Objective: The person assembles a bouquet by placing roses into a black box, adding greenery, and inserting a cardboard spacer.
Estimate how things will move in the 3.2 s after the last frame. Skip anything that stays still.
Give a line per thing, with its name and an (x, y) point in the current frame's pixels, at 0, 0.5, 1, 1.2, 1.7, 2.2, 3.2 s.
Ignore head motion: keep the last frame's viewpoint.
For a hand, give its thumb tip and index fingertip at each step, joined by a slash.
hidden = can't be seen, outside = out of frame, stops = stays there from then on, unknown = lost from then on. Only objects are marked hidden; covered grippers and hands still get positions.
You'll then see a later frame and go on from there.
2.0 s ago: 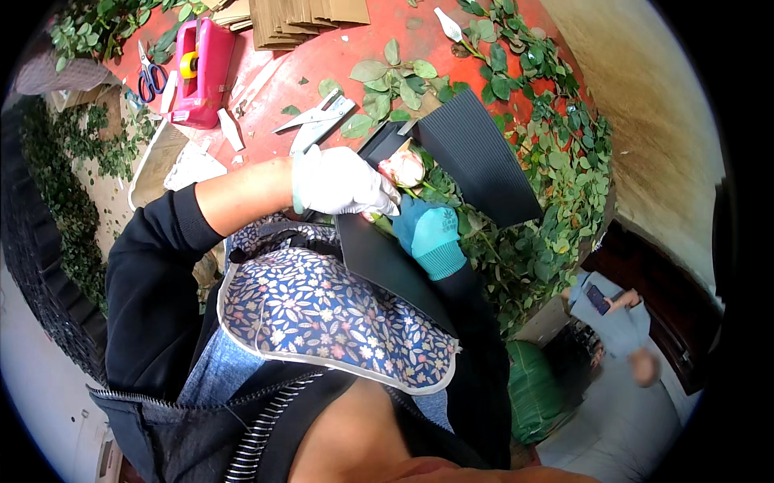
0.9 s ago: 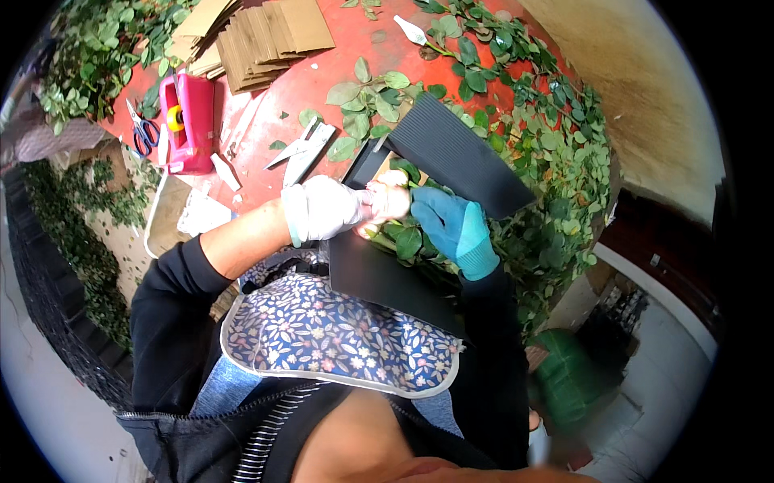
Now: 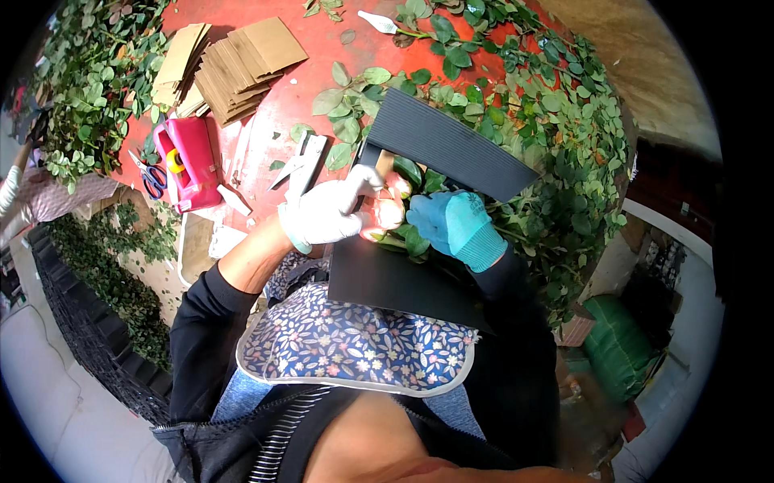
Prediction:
pale pink rose: (388, 214) (388, 214) (388, 214) (388, 214) (388, 214) (403, 218) (403, 174)
left hand: (365, 221)/(382, 179) (367, 230)/(397, 211) (371, 214)/(394, 189) (382, 214)/(397, 193) (381, 213)/(389, 192) (376, 208)/(389, 192) (387, 219)/(398, 194)
right hand: (419, 222)/(424, 217) (411, 192)/(418, 180) (408, 189)/(410, 178) (408, 189)/(408, 170) (418, 194)/(426, 178) (425, 225)/(421, 194) (422, 185)/(426, 157)

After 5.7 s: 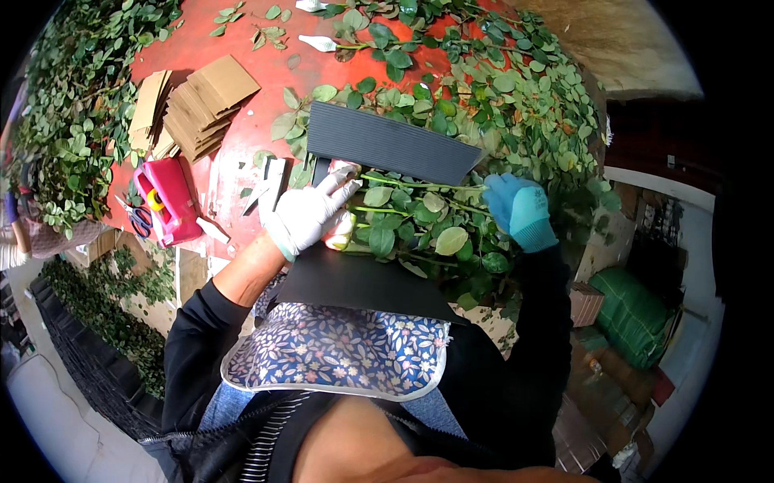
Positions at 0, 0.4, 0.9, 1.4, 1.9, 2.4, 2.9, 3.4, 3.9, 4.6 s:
pale pink rose: (405, 184) (403, 182) (374, 173) (374, 173) (374, 173) (374, 173) (374, 173) (374, 173) (374, 173) hidden
black wrapping sheet: (360, 284) (360, 284) (360, 284) (360, 284) (360, 284) (360, 284) (360, 284) (360, 284) (360, 284) (374, 207)
left hand: (340, 212)/(352, 185) (345, 215)/(356, 182) (348, 210)/(360, 180) (367, 219)/(373, 203) (393, 222)/(381, 211) (387, 221)/(386, 202) (348, 207)/(358, 187) (335, 207)/(346, 188) (340, 201)/(350, 181) (291, 206)/(294, 200)
right hand: (487, 196)/(489, 189) (469, 195)/(474, 189) (493, 198)/(499, 167) (403, 213)/(396, 171) (413, 212)/(405, 173) (407, 216)/(404, 175) (393, 206)/(395, 168) (366, 201)/(370, 163) (364, 200)/(370, 162) (426, 185)/(430, 177)

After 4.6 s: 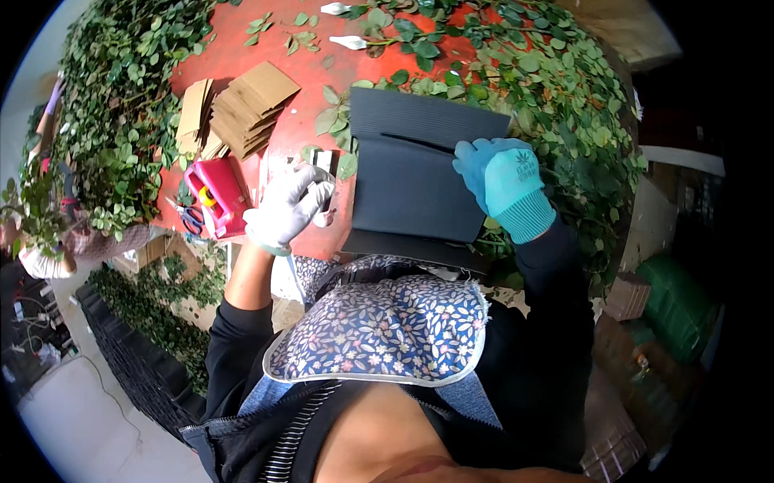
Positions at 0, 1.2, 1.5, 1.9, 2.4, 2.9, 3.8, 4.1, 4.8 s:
black wrapping sheet: (417, 191) (396, 194) (389, 199) (384, 194) (441, 207) stops
brown cardboard spacer: (270, 85) (267, 83) (248, 97) (232, 112) (401, 190) (391, 193) (386, 190) (388, 185) (392, 189)
left hand: (335, 195)/(337, 190) (278, 81)/(231, 68) (239, 94)/(208, 77) (219, 112)/(214, 107) (394, 178)/(394, 173) (379, 182)/(363, 175) (364, 217)/(366, 210) (362, 217)/(366, 203) (391, 203)/(386, 160)
right hand: (467, 166)/(471, 159) (414, 187)/(407, 157) (412, 193)/(404, 161) (414, 194)/(401, 163) (437, 198)/(427, 181) (413, 223)/(403, 169) (410, 222)/(400, 167) (408, 219)/(400, 166) (407, 221)/(399, 173)

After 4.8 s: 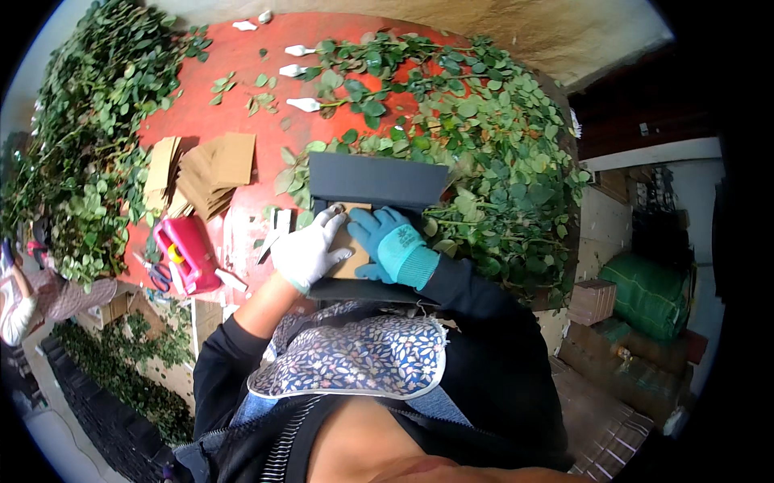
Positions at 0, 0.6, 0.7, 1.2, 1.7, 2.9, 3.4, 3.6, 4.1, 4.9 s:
leafy rose with white bud sleeve: (397, 99) (387, 95) (391, 99) (420, 90) (458, 239) (442, 284) (442, 284) (442, 284) (442, 284) hidden
pair of leafy roses with white bud sleeves: (389, 58) (389, 58) (389, 58) (389, 58) (389, 58) (389, 58) (379, 66) (384, 75) (463, 103) (428, 234)
left hand: (349, 254)/(342, 215) (347, 266)/(342, 227) (347, 269)/(340, 231) (343, 261)/(347, 233) (336, 253)/(350, 234) (345, 293)/(347, 243) (351, 303)/(348, 254) (346, 302)/(346, 251) (349, 285)/(344, 235) (350, 275)/(359, 242)
right hand: (365, 269)/(355, 227) (396, 94)/(389, 89) (391, 96)/(384, 91) (427, 87)/(425, 85) (460, 247)/(444, 238) (418, 88)/(410, 70) (382, 72)/(366, 56) (397, 77)/(376, 65) (507, 146)/(485, 111) (451, 250)/(438, 235)

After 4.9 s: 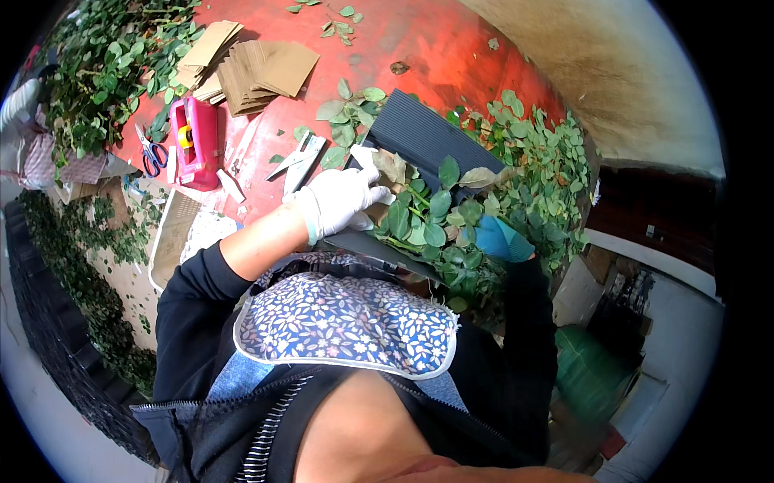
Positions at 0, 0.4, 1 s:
pair of leafy roses with white bud sleeves: (445, 215) (434, 220) (417, 229)
left hand: (364, 222)/(385, 194) (360, 229)/(382, 207) (355, 226)/(374, 210)

